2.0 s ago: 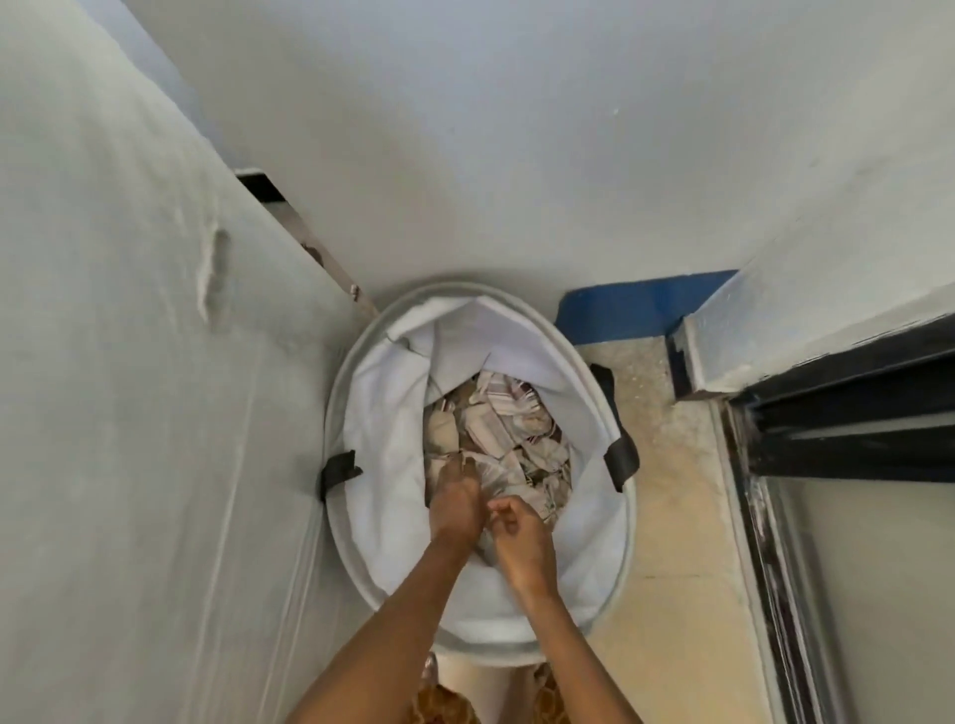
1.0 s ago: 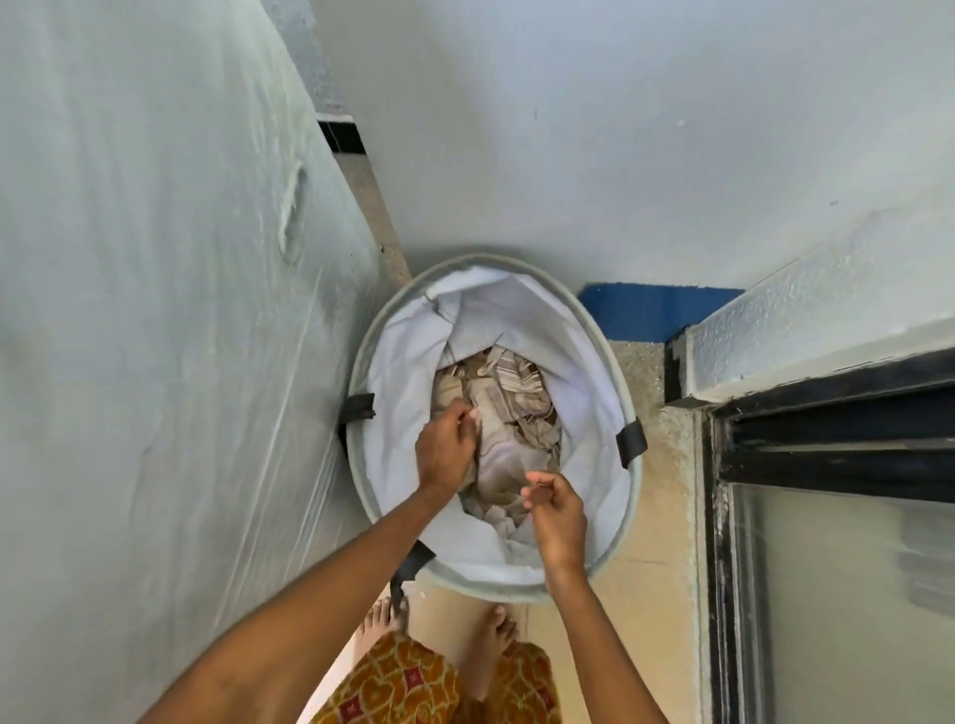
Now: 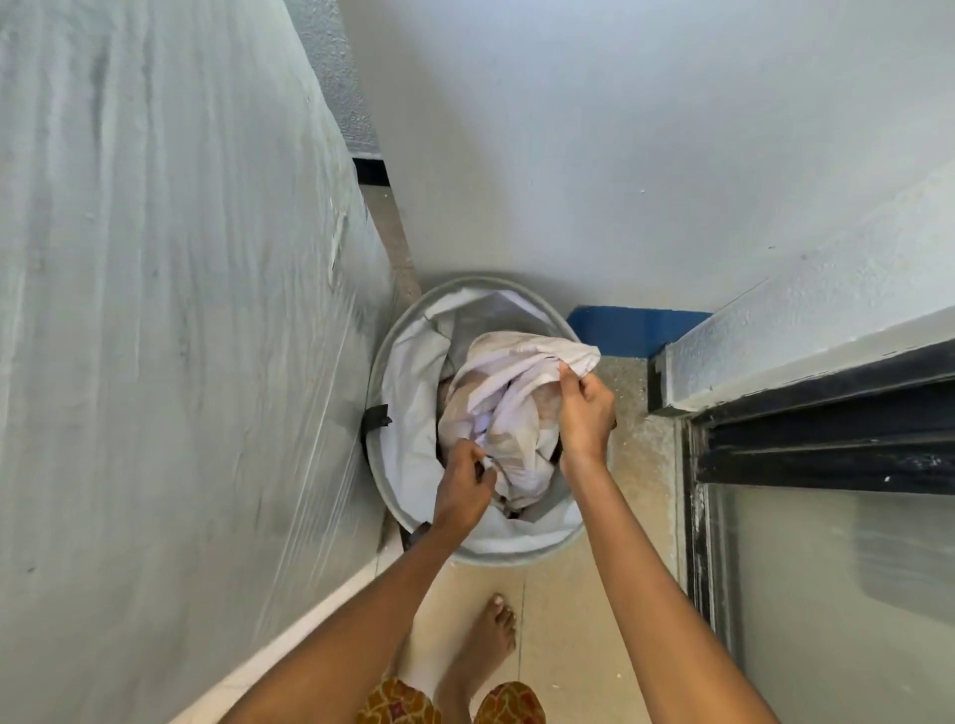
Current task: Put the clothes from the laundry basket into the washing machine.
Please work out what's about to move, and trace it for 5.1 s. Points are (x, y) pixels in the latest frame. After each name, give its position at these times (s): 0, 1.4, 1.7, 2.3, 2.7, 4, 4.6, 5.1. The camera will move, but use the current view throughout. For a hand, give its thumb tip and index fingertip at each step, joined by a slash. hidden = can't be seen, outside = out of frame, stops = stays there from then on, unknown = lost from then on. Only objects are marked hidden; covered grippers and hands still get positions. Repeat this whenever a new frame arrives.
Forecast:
white garment: (510, 406) (524, 374) (511, 432) (596, 340) hidden hidden hidden hidden
left hand: (489, 470)/(485, 462) (524, 298)/(524, 305) (492, 254)/(493, 275) (474, 106)/(503, 154) outside unknown
right hand: (567, 366)/(554, 377) (503, 436)/(562, 403) (583, 380)/(565, 388) (644, 371)/(634, 401) (942, 192)/(870, 235) unknown

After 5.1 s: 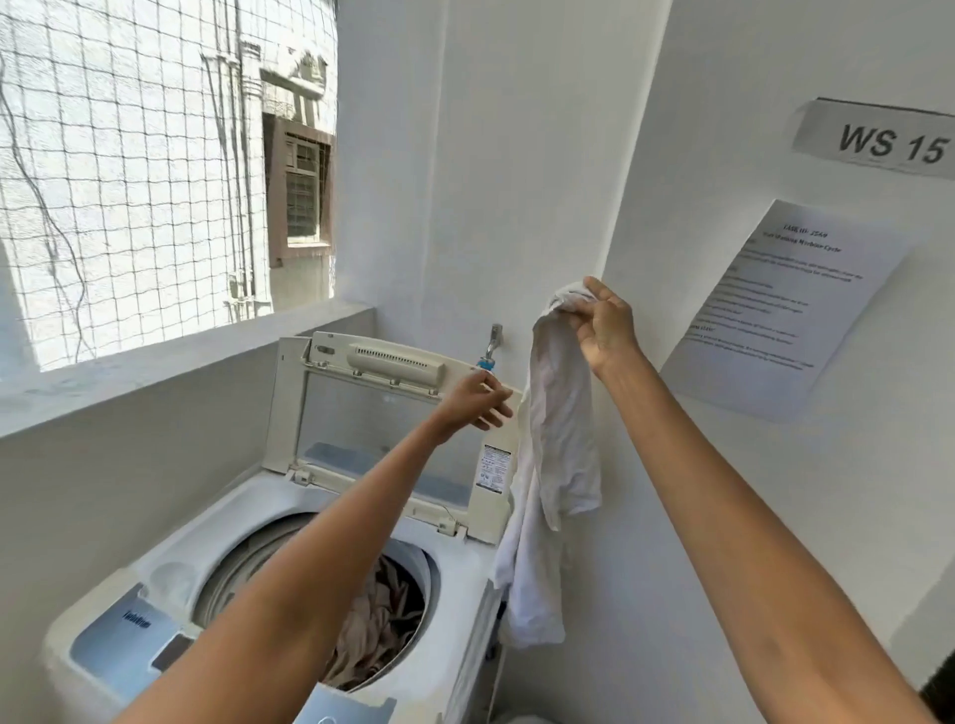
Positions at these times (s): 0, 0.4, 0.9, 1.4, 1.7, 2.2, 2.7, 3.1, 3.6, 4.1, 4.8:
white garment: (549, 463) (535, 429) (489, 462) (428, 511) (307, 413) (313, 483) (331, 597) (364, 604) (376, 610) stops
left hand: (510, 392)/(498, 394) (492, 420)/(492, 425) (405, 433)/(374, 434) (323, 286)/(323, 294) (338, 404)/(301, 356) (318, 491)/(322, 487) (337, 536)/(331, 528) (344, 664)/(356, 640) (480, 526)/(484, 531) outside outside
right hand: (562, 312)/(574, 293) (593, 293)/(618, 264) (533, 319)/(545, 277) (352, 381)/(367, 385) (357, 272)/(346, 273) (369, 373)/(368, 356) (355, 584)/(348, 576) (372, 647)/(366, 638) (488, 533)/(491, 534) outside outside

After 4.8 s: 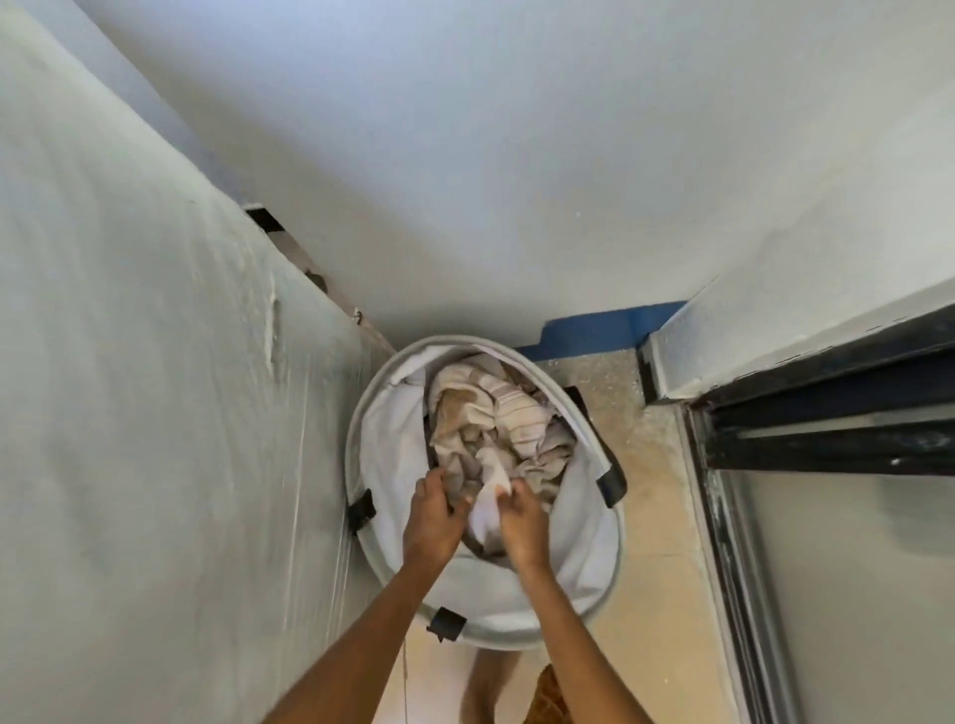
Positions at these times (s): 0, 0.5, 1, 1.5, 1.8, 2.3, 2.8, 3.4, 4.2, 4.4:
beige and brown patterned bedsheet: (495, 440) (427, 439) hidden hidden hidden hidden hidden hidden hidden hidden
left hand: (463, 499)/(449, 471) (407, 489)/(377, 426) unknown
right hand: (500, 490)/(495, 497) (254, 304)/(199, 424) unknown

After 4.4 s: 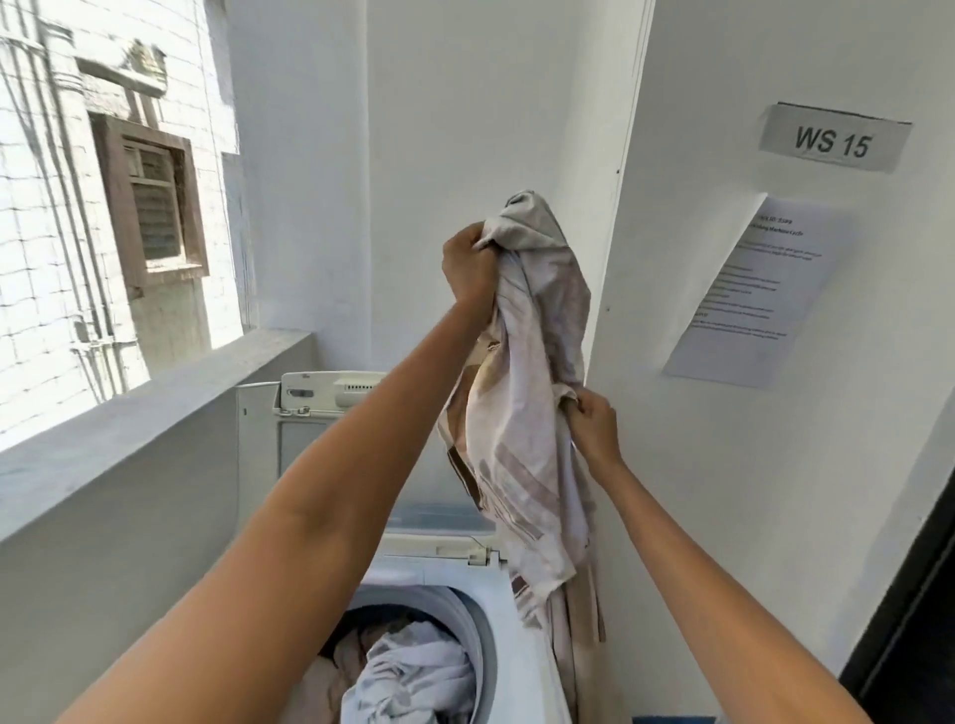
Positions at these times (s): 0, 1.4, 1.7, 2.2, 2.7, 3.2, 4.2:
beige and brown patterned bedsheet: (530, 425) (405, 588) (429, 616) (464, 596) (455, 568) (444, 501) (422, 586)
left hand: (487, 260)/(493, 257) (308, 501)/(300, 487) (385, 485)/(376, 462) (439, 413)/(447, 423) (381, 383)/(388, 389) (303, 411)/(302, 422) (331, 400)/(347, 416)
right hand: (567, 403)/(557, 414) (512, 451)/(507, 459) (476, 465)/(465, 456) (520, 501)/(515, 470) (545, 487)/(541, 489) (450, 272)/(435, 278) (485, 496)/(500, 513)

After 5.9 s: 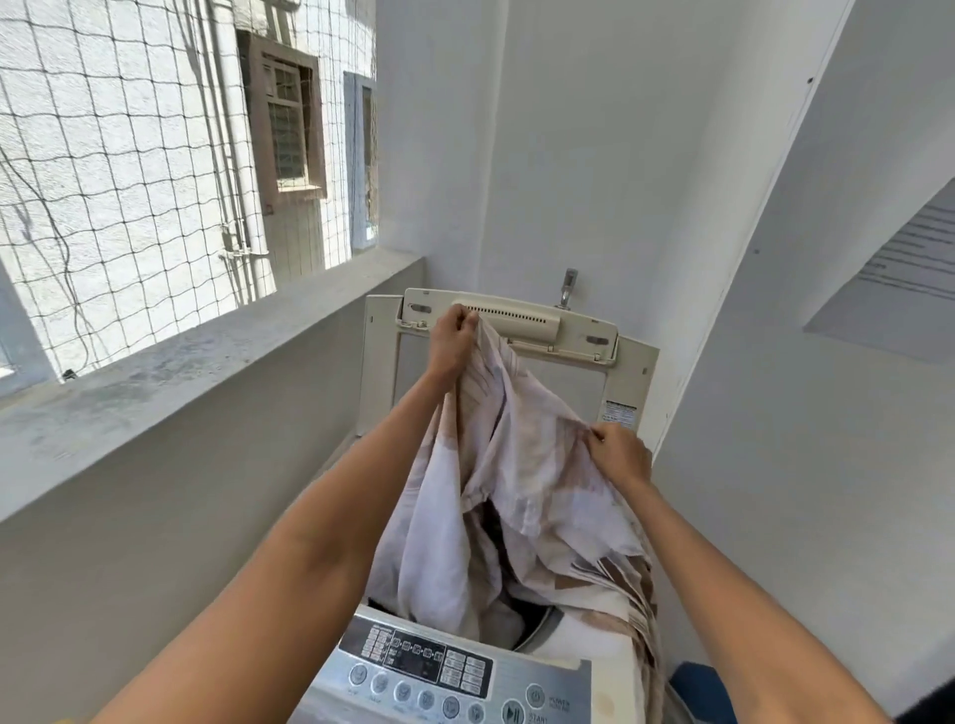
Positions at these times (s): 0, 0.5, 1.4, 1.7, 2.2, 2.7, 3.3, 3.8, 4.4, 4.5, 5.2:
beige and brown patterned bedsheet: (507, 500) (516, 434) (504, 492) (530, 472) (507, 481) (520, 501) (524, 505) (524, 462) (522, 476) (528, 473) (519, 475)
left hand: (470, 319)/(472, 328) (441, 293)/(447, 308) (441, 335)/(430, 341) (458, 280)/(457, 286) (475, 256)/(478, 267) (494, 327)/(479, 301) (506, 320)/(503, 333) (506, 265)/(498, 253) (497, 284)/(474, 265) (523, 286)/(499, 253) (457, 272)/(440, 269)
right hand: (586, 429)/(590, 448) (545, 133)/(534, 156) (579, 365)/(574, 378) (554, 201)/(538, 205) (532, 366)/(543, 370) (558, 322)/(567, 338) (577, 423)/(598, 440) (532, 204)/(538, 229) (552, 295)/(560, 320) (558, 256)/(561, 277) (617, 321)/(616, 337)

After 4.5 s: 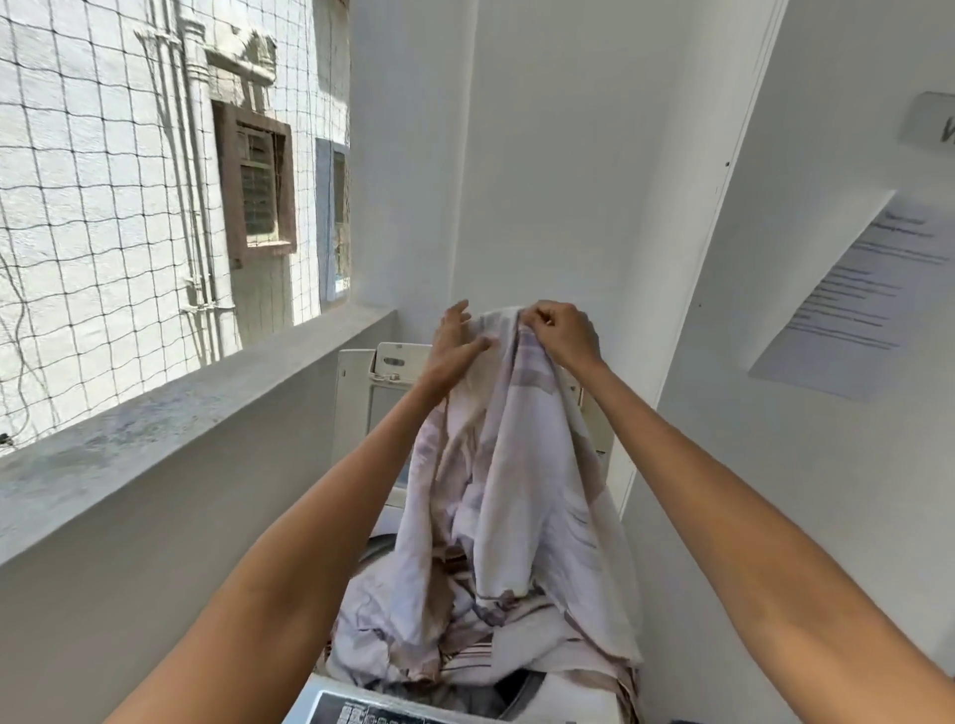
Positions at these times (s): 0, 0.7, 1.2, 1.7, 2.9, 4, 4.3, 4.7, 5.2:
beige and brown patterned bedsheet: (504, 522) (496, 525) (480, 516) (493, 517) (493, 531) (487, 511) (480, 528) (500, 528) (501, 523)
left hand: (493, 340)/(469, 310) (430, 327)/(413, 324) (453, 294)/(447, 314) (426, 329)/(399, 319) (505, 348)/(500, 360) (446, 300)/(455, 310) (419, 308)/(429, 320) (487, 330)/(490, 330) (477, 312)/(481, 337)
right hand: (524, 312)/(528, 331) (582, 370)/(582, 385) (489, 314)/(493, 303) (555, 340)/(561, 358) (516, 327)/(523, 350) (476, 292)/(494, 304) (522, 434)/(553, 440) (530, 307)/(559, 332) (568, 449)/(586, 463)

